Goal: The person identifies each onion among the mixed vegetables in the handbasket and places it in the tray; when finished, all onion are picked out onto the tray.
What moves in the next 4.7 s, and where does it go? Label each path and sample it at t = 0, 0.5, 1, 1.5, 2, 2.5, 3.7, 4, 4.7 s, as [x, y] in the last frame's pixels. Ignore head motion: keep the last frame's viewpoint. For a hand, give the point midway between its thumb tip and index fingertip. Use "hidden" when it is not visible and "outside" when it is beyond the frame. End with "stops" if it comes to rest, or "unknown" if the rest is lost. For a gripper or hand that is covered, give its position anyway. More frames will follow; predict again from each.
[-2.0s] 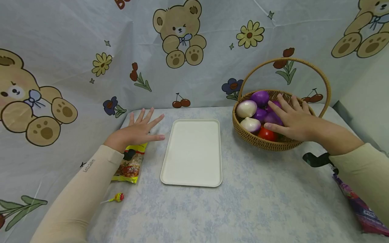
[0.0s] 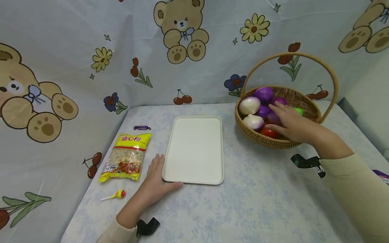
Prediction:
purple onion: [274, 117] [273, 117] [272, 113] [234, 128] [209, 158] [209, 170] stops
right hand: [271, 116] [274, 116] [271, 113] [235, 132] [211, 162] [207, 175] [228, 135] [242, 109] [249, 92]

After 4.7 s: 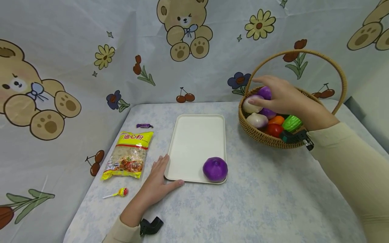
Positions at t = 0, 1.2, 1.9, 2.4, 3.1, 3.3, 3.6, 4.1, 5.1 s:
white onion: [252, 105] [252, 104] [244, 100] [215, 135] [214, 146] [210, 143] stops
right hand: [254, 90] [253, 102] [248, 98] [218, 134] [216, 142] [217, 141] [218, 142] [220, 139] [252, 95]

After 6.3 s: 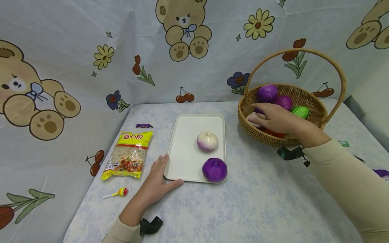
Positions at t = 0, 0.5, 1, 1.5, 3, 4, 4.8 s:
white onion: [255, 119] [254, 119] [255, 117] [251, 105] [212, 124] [215, 126] [215, 126]
right hand: [252, 113] [253, 119] [254, 116] [252, 104] [211, 121] [215, 114] [265, 83]

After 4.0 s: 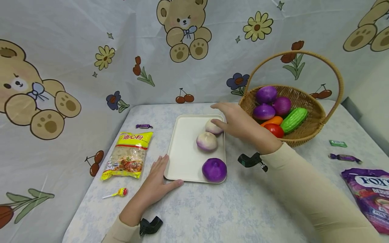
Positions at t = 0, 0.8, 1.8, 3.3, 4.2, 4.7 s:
purple onion: [267, 95] [267, 95] [267, 94] [267, 92] [224, 110] [192, 147]
right hand: [215, 114] [264, 84] [268, 87] [270, 88] [228, 108] [193, 145]

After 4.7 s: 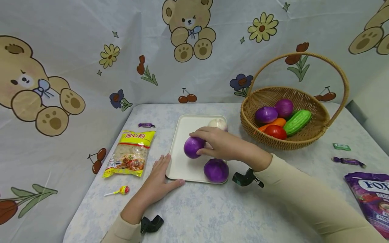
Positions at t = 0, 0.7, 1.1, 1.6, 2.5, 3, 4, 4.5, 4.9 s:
purple onion: [194, 147] [189, 164] [185, 163] stops
right hand: [196, 145] [189, 161] [188, 161] [199, 146] [249, 99] [261, 89] [261, 108] [263, 114] [263, 113]

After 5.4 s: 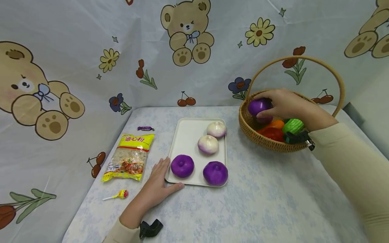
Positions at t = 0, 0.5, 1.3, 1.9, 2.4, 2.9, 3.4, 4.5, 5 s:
purple onion: [260, 108] [233, 112] [188, 140] [185, 146] stops
right hand: [258, 108] [233, 113] [186, 141] [183, 147] [186, 143] [196, 129] [232, 109] [257, 105] [258, 117]

